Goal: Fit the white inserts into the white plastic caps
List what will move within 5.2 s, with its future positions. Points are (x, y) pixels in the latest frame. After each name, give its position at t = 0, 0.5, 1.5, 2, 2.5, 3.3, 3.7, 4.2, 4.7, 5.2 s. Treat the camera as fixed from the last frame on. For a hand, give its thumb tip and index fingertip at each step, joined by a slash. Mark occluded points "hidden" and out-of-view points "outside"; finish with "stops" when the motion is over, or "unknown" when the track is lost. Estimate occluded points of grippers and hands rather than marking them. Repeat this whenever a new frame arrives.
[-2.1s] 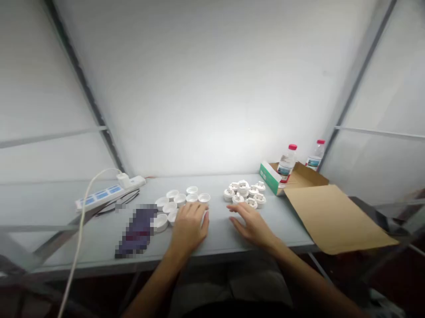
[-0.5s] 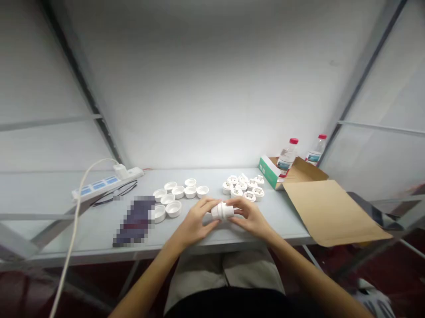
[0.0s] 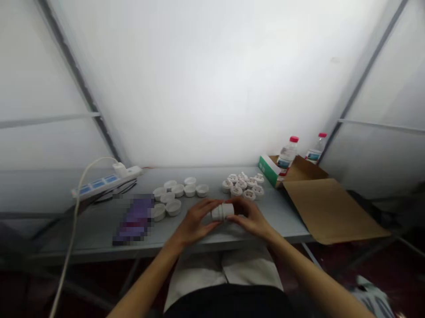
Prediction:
white plastic cap: (217, 213) (216, 212) (219, 218) (217, 214) (218, 216) (216, 212) (215, 200) (211, 180) stops
white insert: (228, 211) (227, 211) (230, 215) (228, 212) (229, 213) (225, 217) (217, 207) (212, 186) stops
white plastic cap: (173, 207) (173, 207) (173, 207) (173, 207) (173, 207) (173, 207) (173, 207) (187, 205) (211, 206) (210, 204)
white insert: (226, 185) (226, 185) (226, 185) (226, 185) (226, 185) (226, 185) (226, 185) (228, 185) (229, 184) (228, 196)
left hand: (221, 222)/(225, 203) (222, 220)/(225, 204) (222, 224)/(226, 208) (223, 223)/(223, 204) (224, 226)/(227, 206) (222, 227)/(217, 199) (203, 203)/(206, 197) (187, 209)/(190, 210) (210, 214)/(212, 198) (213, 212)/(212, 193)
right hand: (228, 219)/(227, 205) (229, 218)/(225, 209) (231, 212)/(224, 208) (232, 214)/(226, 208) (231, 217)/(225, 208) (224, 227)/(219, 213) (217, 212)/(215, 200) (221, 184)/(220, 177) (225, 187)/(230, 182) (227, 203)/(230, 186)

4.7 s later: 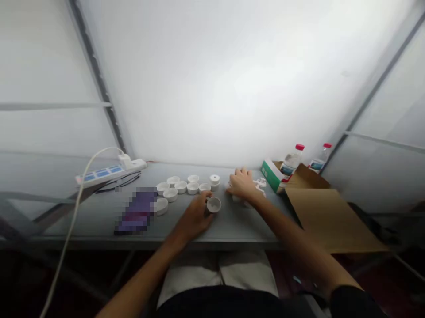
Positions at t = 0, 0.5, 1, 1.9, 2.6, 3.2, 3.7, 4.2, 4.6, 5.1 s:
white plastic cap: (213, 205) (213, 202) (218, 206) (219, 212) (219, 216) (217, 207) (218, 210) (219, 213) (221, 215) (224, 202)
white insert: (232, 185) (232, 196) (229, 207) (230, 212) (229, 215) (228, 207) (228, 208) (230, 214) (231, 215) (224, 208)
left hand: (212, 212)/(214, 197) (215, 210)/(216, 191) (219, 215)/(221, 201) (223, 221)/(225, 205) (222, 223)/(223, 209) (222, 218)/(221, 200) (223, 221)/(222, 202) (224, 225)/(224, 206) (221, 225)/(227, 207) (203, 200)/(206, 196)
right hand: (228, 187)/(232, 183) (230, 203)/(234, 186) (227, 216)/(227, 202) (231, 208)/(225, 212) (230, 210)/(233, 223) (226, 217)/(226, 203) (230, 211)/(233, 223) (225, 221)/(224, 212) (228, 217)/(223, 211) (223, 212)/(220, 197)

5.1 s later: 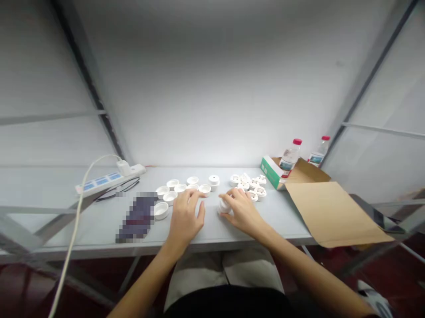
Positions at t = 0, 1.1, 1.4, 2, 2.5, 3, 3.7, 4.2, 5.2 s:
white plastic cap: (224, 202) (223, 174) stops
white insert: (224, 208) (224, 180) stops
white plastic cap: (161, 210) (201, 202) (206, 205) (216, 203) (221, 207) (222, 211) (218, 207) (214, 207) (222, 220)
white insert: (234, 180) (235, 178) (236, 178) (231, 203) (231, 206) (232, 209) (230, 205) (226, 206) (233, 220)
left hand: (202, 202)/(205, 197) (202, 208)/(205, 208) (207, 210)/(210, 193) (220, 211)/(217, 199) (222, 217)/(225, 201) (223, 219)/(227, 205) (221, 217)/(224, 200) (220, 216)/(221, 200) (226, 233)/(229, 212)
right hand: (224, 213)/(220, 198) (228, 180)/(227, 176) (229, 179)/(232, 175) (230, 210)/(231, 197) (228, 216)/(227, 202) (229, 213)/(226, 206) (233, 215)/(227, 200) (229, 219)/(229, 198) (233, 217)/(228, 225)

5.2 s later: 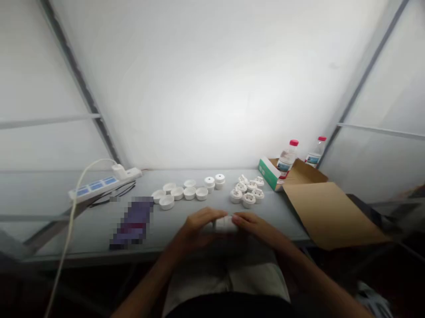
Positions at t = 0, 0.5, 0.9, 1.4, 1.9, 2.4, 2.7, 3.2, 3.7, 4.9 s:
white plastic cap: (219, 224) (218, 205) (213, 183) stops
white insert: (230, 224) (218, 212) (212, 188) stops
white plastic cap: (202, 193) (202, 193) (201, 194) (213, 206) (207, 201) (216, 210) (215, 211) (217, 213) (214, 209) (220, 213)
white insert: (236, 196) (236, 196) (235, 195) (235, 195) (224, 207) (227, 208) (226, 210) (227, 212) (226, 207) (220, 220)
left hand: (223, 237)/(226, 215) (208, 201)/(209, 196) (200, 202)/(204, 201) (214, 213)/(215, 200) (212, 208)/(214, 192) (222, 220)/(221, 203) (220, 219)/(221, 203) (220, 221)/(223, 205) (220, 218)/(220, 200) (223, 220)/(218, 195)
right hand: (230, 221)/(225, 229) (221, 218)/(216, 207) (218, 191)/(216, 188) (235, 201)/(233, 191) (224, 217)/(222, 195) (228, 214)/(226, 203) (227, 217)/(224, 204) (231, 210)/(223, 205) (227, 219)/(226, 200) (223, 227)/(219, 201)

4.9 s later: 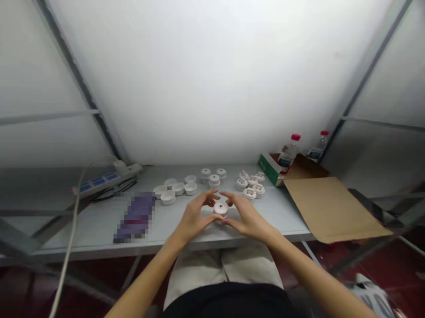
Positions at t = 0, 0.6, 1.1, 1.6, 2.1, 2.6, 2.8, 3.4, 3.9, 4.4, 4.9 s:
white plastic cap: (220, 208) (226, 181) stops
white insert: (220, 215) (225, 188) stops
white plastic cap: (191, 188) (195, 192) (211, 202) (210, 201) (215, 203) (216, 203) (216, 205) (216, 209) (218, 212) (217, 206) (201, 179)
white insert: (250, 193) (250, 193) (247, 191) (226, 203) (225, 202) (228, 203) (227, 204) (227, 208) (229, 211) (227, 204) (202, 185)
left hand: (223, 215)/(218, 190) (196, 198)/(200, 195) (213, 209)/(212, 195) (213, 208)/(214, 191) (216, 211)/(217, 199) (221, 213)/(221, 196) (223, 213)/(221, 199) (221, 216)/(222, 202) (222, 217)/(227, 204) (221, 214)/(222, 198) (203, 184)/(203, 179)
right hand: (223, 221)/(219, 196) (223, 205)/(222, 196) (246, 195)/(247, 187) (227, 211)/(228, 198) (227, 207)/(227, 198) (229, 209)/(227, 197) (229, 210)/(227, 199) (229, 206)/(226, 210) (233, 200)/(229, 215) (229, 207)/(224, 202) (245, 185)/(242, 178)

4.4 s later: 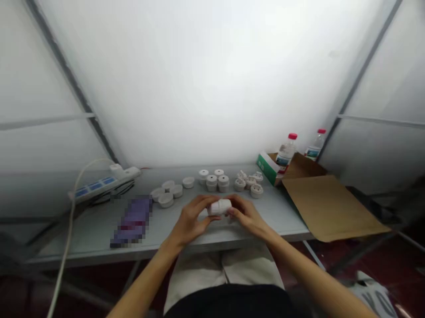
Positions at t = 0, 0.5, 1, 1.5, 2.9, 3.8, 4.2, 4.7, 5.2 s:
white plastic cap: (214, 208) (199, 181) stops
white insert: (224, 206) (199, 187) stops
white plastic cap: (188, 182) (188, 181) (188, 181) (192, 185) (217, 211) (216, 211) (217, 212) (221, 213) (209, 186)
white insert: (239, 185) (236, 189) (234, 192) (234, 199) (227, 208) (227, 209) (227, 209) (230, 211) (209, 193)
left hand: (219, 216)/(220, 200) (201, 186)/(200, 181) (192, 178)/(190, 174) (196, 188)/(199, 174) (220, 219)/(222, 204) (219, 219)/(223, 203) (220, 219)/(222, 203) (219, 220)/(227, 204) (209, 193)/(212, 183)
right hand: (227, 209)/(222, 204) (243, 186)/(240, 179) (231, 200)/(234, 185) (232, 205)/(233, 191) (229, 216)/(226, 204) (232, 206)/(230, 220) (231, 208)/(228, 213) (229, 212)/(224, 208) (253, 196)/(258, 185)

